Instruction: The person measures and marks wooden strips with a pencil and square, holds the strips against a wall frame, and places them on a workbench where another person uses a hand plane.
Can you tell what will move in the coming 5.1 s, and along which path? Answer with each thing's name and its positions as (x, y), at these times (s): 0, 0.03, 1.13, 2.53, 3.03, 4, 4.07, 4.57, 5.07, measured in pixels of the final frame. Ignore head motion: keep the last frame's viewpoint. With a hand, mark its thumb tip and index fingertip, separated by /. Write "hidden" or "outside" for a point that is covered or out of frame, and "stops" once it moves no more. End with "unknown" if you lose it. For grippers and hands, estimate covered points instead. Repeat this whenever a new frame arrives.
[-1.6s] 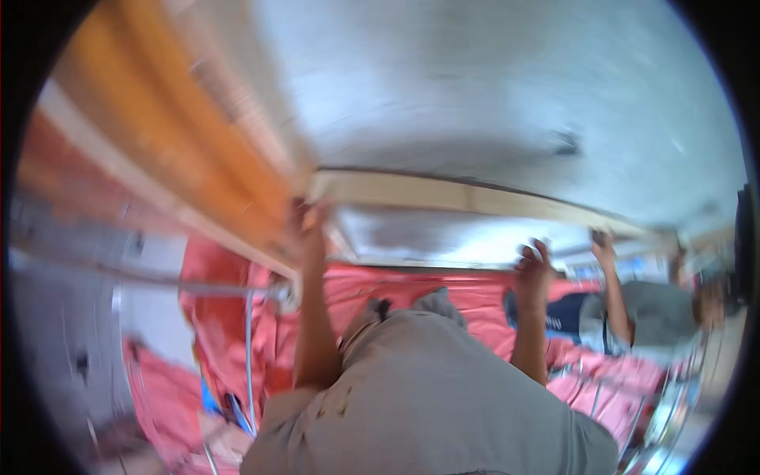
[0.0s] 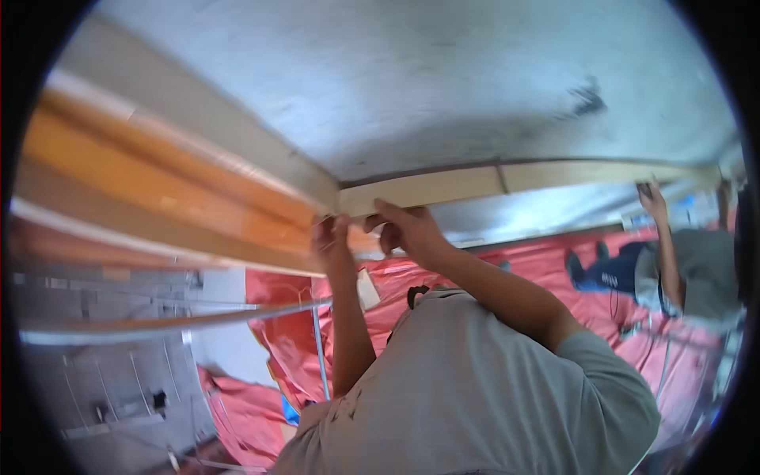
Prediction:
left hand: (334, 225)/(326, 217) (335, 224)/(327, 215) (337, 236)/(315, 220) (343, 245)/(344, 249) (357, 225)/(341, 209) (351, 205)/(332, 201) (369, 206)/(351, 200) (361, 186)/(351, 195) (351, 175)/(343, 165)
right hand: (380, 200)/(370, 210) (376, 202)/(366, 211) (349, 239)/(348, 195) (440, 285)/(438, 287) (439, 352)/(449, 342) (431, 397)/(432, 398) (432, 400)/(431, 400) (441, 418)/(437, 417) (434, 401)/(433, 403)

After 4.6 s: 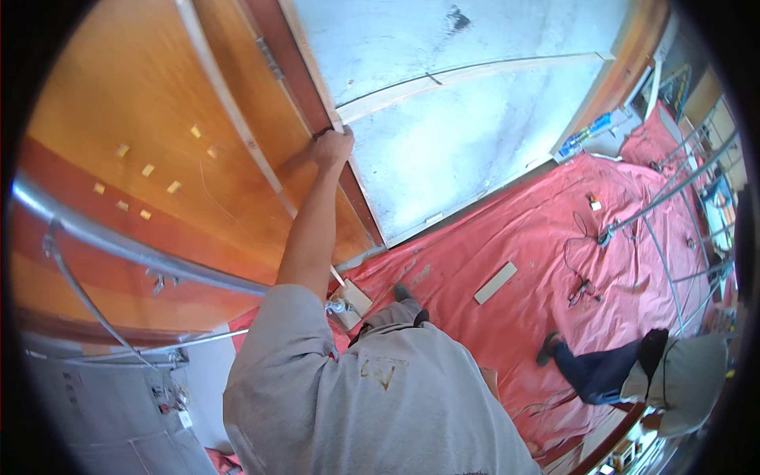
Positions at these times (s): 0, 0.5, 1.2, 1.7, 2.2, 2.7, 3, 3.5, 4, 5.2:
left hand: (350, 127)/(340, 143) (336, 135)/(327, 132) (427, 143)/(419, 126) (440, 148)/(432, 131) (443, 158)/(433, 139) (516, 332)/(512, 319) (551, 391)/(551, 380) (577, 472)/(580, 469) (583, 472)/outside outside
right hand: (479, 366)/(474, 369) (462, 361)/(462, 365) (434, 386)/(428, 386) (427, 377)/(425, 378) (436, 403)/(431, 403) (469, 447)/(469, 447) (479, 457)/(478, 454) outside outside outside

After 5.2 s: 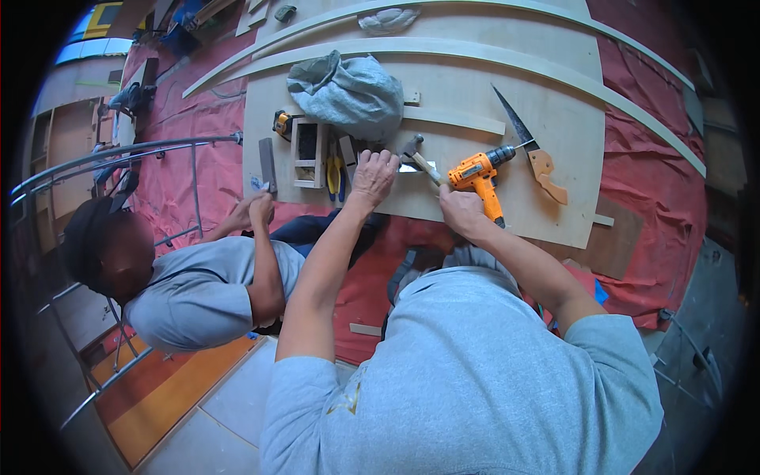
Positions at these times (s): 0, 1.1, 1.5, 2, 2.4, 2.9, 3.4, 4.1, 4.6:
metal try square: (410, 167) (384, 301) (366, 375) (386, 419) (368, 453) outside outside stops
wooden-handled hammer: (432, 172) (427, 198) hidden hidden hidden hidden hidden hidden hidden
left hand: (386, 171)/(392, 163) (385, 321)/(383, 311) (373, 384)/(367, 375) (386, 415)/(383, 409) (366, 456)/(366, 449) outside/(379, 473) outside stops
right hand: (448, 205)/(450, 198) (418, 267)/(421, 260) (406, 351)/(393, 346) (382, 412)/(385, 406) (359, 444)/(363, 441) (372, 473)/(376, 470) outside stops

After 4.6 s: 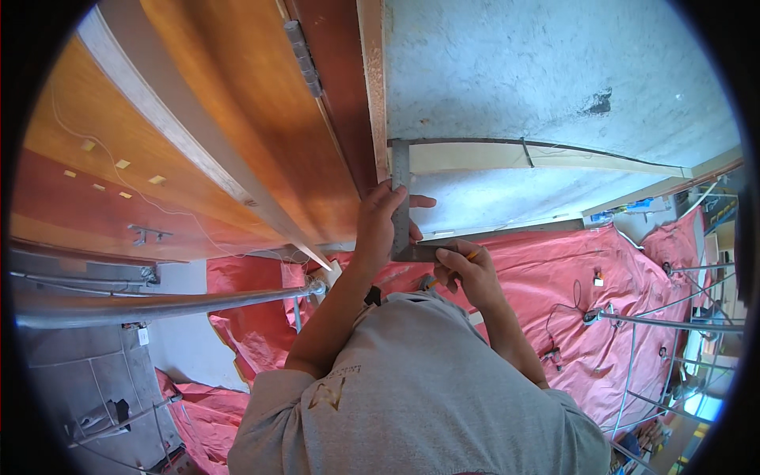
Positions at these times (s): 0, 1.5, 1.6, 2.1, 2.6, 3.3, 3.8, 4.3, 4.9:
yellow pencil: (465, 258) (457, 269) (458, 269) (465, 260) (513, 225) (493, 176) (463, 163) (450, 154) (423, 139)
right hand: (443, 251)/(441, 265) (446, 249)/(444, 264) (446, 249)/(444, 264) (460, 245)/(454, 249) (514, 208)/(514, 175) (484, 178)/(461, 176) (443, 167)/(434, 159) (428, 159)/(423, 153) (405, 148)/(405, 144)

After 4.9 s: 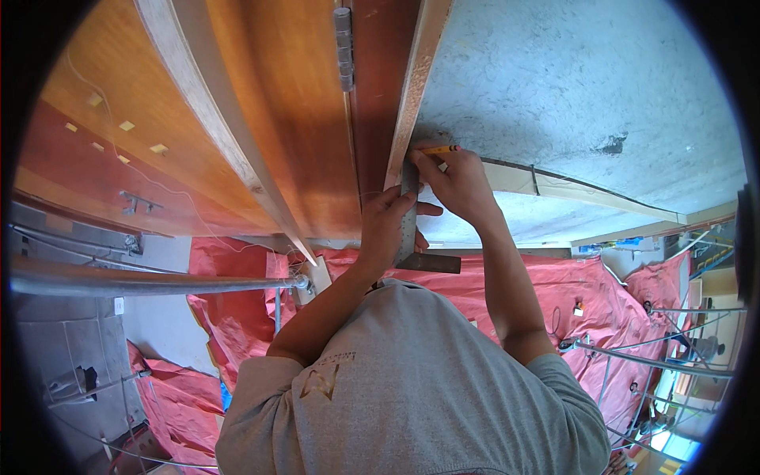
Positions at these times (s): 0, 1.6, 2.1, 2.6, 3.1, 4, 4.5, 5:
metal try square: (407, 221) (380, 139) (368, 137) (361, 142) (369, 150) (375, 146) stops
yellow pencil: (437, 151) (504, 205) (480, 195) (442, 174) (430, 170) (420, 186) (435, 167) (454, 184)
left hand: (409, 193)/(423, 190) (396, 146)/(388, 150) (388, 136)/(384, 140) (383, 140)/(383, 152) (391, 147)/(387, 148) stops
right hand: (419, 158)/(418, 153) (485, 201)/(474, 190) (463, 197)/(452, 186) (433, 179)/(425, 170) (420, 169)/(417, 160) (412, 179)/(412, 172) (425, 167)/(423, 156) (434, 192)/(431, 210)

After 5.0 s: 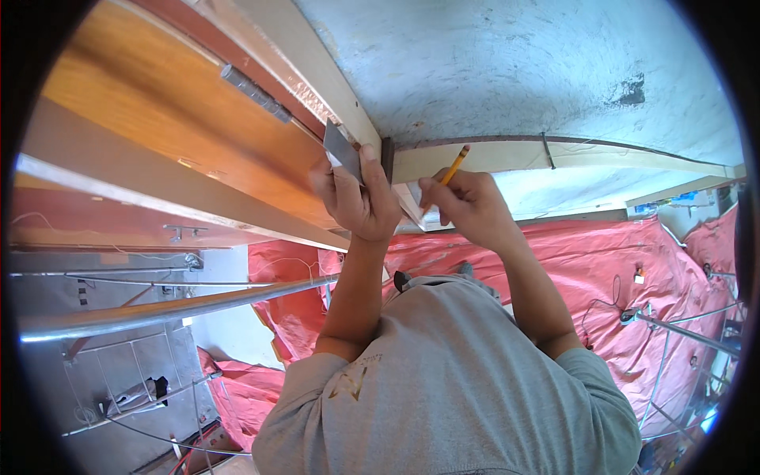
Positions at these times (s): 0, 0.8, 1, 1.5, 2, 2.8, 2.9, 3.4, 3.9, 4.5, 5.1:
metal try square: (346, 156) (409, 232) (408, 240) (412, 230) (447, 219) (405, 224) (406, 225) stops
yellow pencil: (449, 173) (482, 262) (485, 269) (498, 258) (511, 245) (497, 264) (497, 263) (515, 239) (492, 210) (479, 197) (440, 132)
left hand: (364, 154)/(361, 155) (412, 234)/(412, 234) (407, 210)/(418, 219) (402, 185)/(423, 209) (420, 150)/(439, 176) (407, 192)/(417, 217) (406, 186)/(418, 205) (410, 184)/(423, 196) (407, 182)/(421, 196) (409, 184)/(425, 191) (410, 184)/(427, 188)
right hand: (426, 188)/(430, 205) (449, 276)/(450, 268) (450, 280)/(457, 281) (457, 257)/(454, 279) (475, 232)/(460, 260) (453, 255)/(456, 270) (453, 252)/(455, 266) (522, 211)/(479, 218) (493, 181)/(458, 205) (442, 183)/(438, 182) (410, 148)/(411, 144)

